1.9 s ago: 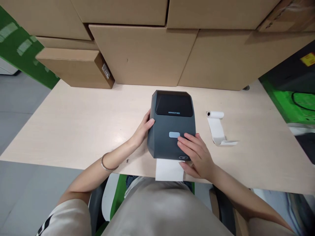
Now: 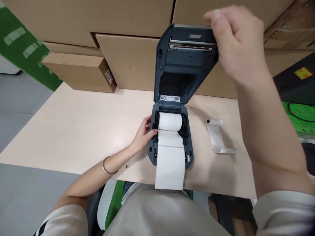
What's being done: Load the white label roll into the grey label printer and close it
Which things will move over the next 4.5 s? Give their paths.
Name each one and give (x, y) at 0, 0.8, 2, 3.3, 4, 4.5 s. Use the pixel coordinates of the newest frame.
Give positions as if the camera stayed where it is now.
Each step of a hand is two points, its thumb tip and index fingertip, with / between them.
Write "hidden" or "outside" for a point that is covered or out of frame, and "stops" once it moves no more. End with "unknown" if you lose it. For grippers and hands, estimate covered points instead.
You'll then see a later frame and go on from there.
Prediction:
large white label roll: (170, 122) (174, 116) (199, 114) stops
small white paper roll: (215, 123) hidden (213, 122) (165, 124) (167, 126) (169, 126)

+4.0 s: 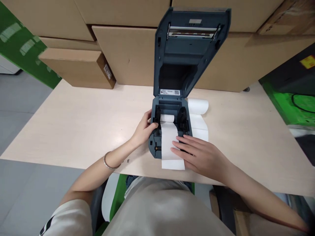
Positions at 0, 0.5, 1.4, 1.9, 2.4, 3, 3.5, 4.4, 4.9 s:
grey label printer with hinged lid: (185, 52) (185, 52) (185, 52) (185, 52) (189, 70) (179, 117) (174, 126) stops
left hand: (156, 124)/(156, 110) (158, 124)/(156, 110) (171, 157)/(169, 117) (170, 163)/(180, 143) (170, 185)/(178, 184) (172, 197)/(175, 197) (168, 200)/(171, 200) (164, 161)/(172, 149) (167, 160)/(180, 135)
right hand: (181, 153)/(172, 150) (177, 161)/(168, 146) (182, 190)/(168, 163) (209, 69)/(234, 19) (228, 78)/(225, 52) (196, 150)/(191, 127) (193, 161)/(178, 151) (187, 158)/(178, 154) (182, 161)/(182, 146)

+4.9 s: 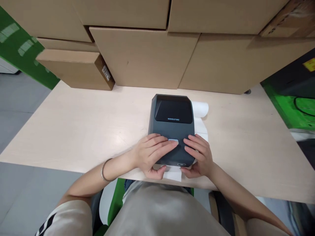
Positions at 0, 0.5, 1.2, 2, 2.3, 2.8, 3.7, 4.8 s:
grey label printer with hinged lid: (172, 130) (181, 115) (184, 57) stops
large white label roll: (200, 109) (200, 109) (200, 109) (200, 109) (200, 109) (200, 109) (199, 125) (168, 115)
small white paper roll: (167, 123) (167, 123) (167, 123) (174, 118) (224, 109) (213, 117) hidden hidden
left hand: (165, 167)/(179, 143) (147, 124)/(145, 110) (160, 128)/(148, 109) (152, 126)/(155, 112) stops
right hand: (180, 166)/(180, 152) (199, 150)/(204, 119) outside/(222, 5) (171, 117)/(171, 119) (222, 111)/(219, 107) (213, 117)/(207, 110) (204, 138)/(194, 114) (173, 124)/(166, 110)

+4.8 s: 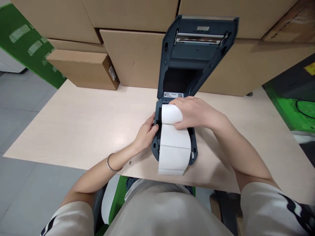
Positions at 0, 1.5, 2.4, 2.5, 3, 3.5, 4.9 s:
grey label printer with hinged lid: (191, 56) (191, 56) (192, 57) (195, 64) (180, 126) (178, 129) (177, 128)
left hand: (157, 125)/(159, 111) (157, 124)/(160, 111) (148, 112)/(158, 110) (145, 111)/(155, 110) (153, 149)/(165, 121) (162, 156)/(169, 146) (167, 161)/(180, 148)
right hand: (177, 123)/(171, 109) (168, 153)/(167, 139) (264, 4)/(212, 17) (266, 16)/(221, 31) (191, 145)/(189, 132) (189, 154)/(187, 139) (182, 161)/(179, 140)

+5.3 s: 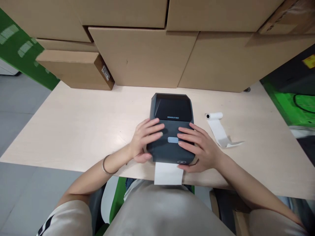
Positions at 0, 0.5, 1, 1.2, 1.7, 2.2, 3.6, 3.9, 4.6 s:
grey label printer with hinged lid: (172, 128) (182, 110) (183, 60) (183, 55) stops
large white label roll: (170, 118) (170, 118) (170, 118) (170, 118) (168, 118) (180, 106) (198, 109) stops
small white paper roll: (214, 116) (214, 116) (214, 116) (214, 116) (214, 116) hidden (226, 119) (193, 117) (168, 117)
left hand: (150, 159)/(162, 136) (148, 119)/(149, 110) (156, 125)/(153, 110) (155, 125)/(153, 110) stops
right hand: (177, 164)/(177, 145) (200, 136)/(204, 127) (225, 16)/(214, 19) (214, 18)/outside (169, 125)/(168, 115) (184, 118)/(180, 100) (215, 121)/(212, 119) (180, 123)/(175, 116) (163, 118)/(167, 122)

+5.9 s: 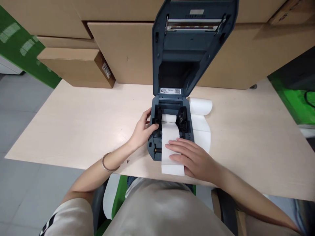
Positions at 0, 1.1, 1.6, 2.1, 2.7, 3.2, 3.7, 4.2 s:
grey label printer with hinged lid: (186, 47) (186, 47) (186, 47) (187, 58) (176, 125) (175, 126) stops
left hand: (157, 124)/(155, 108) (166, 143)/(162, 111) (169, 163)/(175, 129) (169, 168)/(173, 170) (166, 170)/(175, 191) (154, 168)/(165, 152) (158, 158)/(165, 155) (165, 161)/(175, 152)
right hand: (180, 159)/(171, 159) (179, 171)/(168, 165) (216, 95)/(230, 70) (250, 12)/(229, 17) (190, 159)/(182, 146) (186, 161)/(178, 152) (192, 162)/(177, 151) (183, 163)/(179, 150)

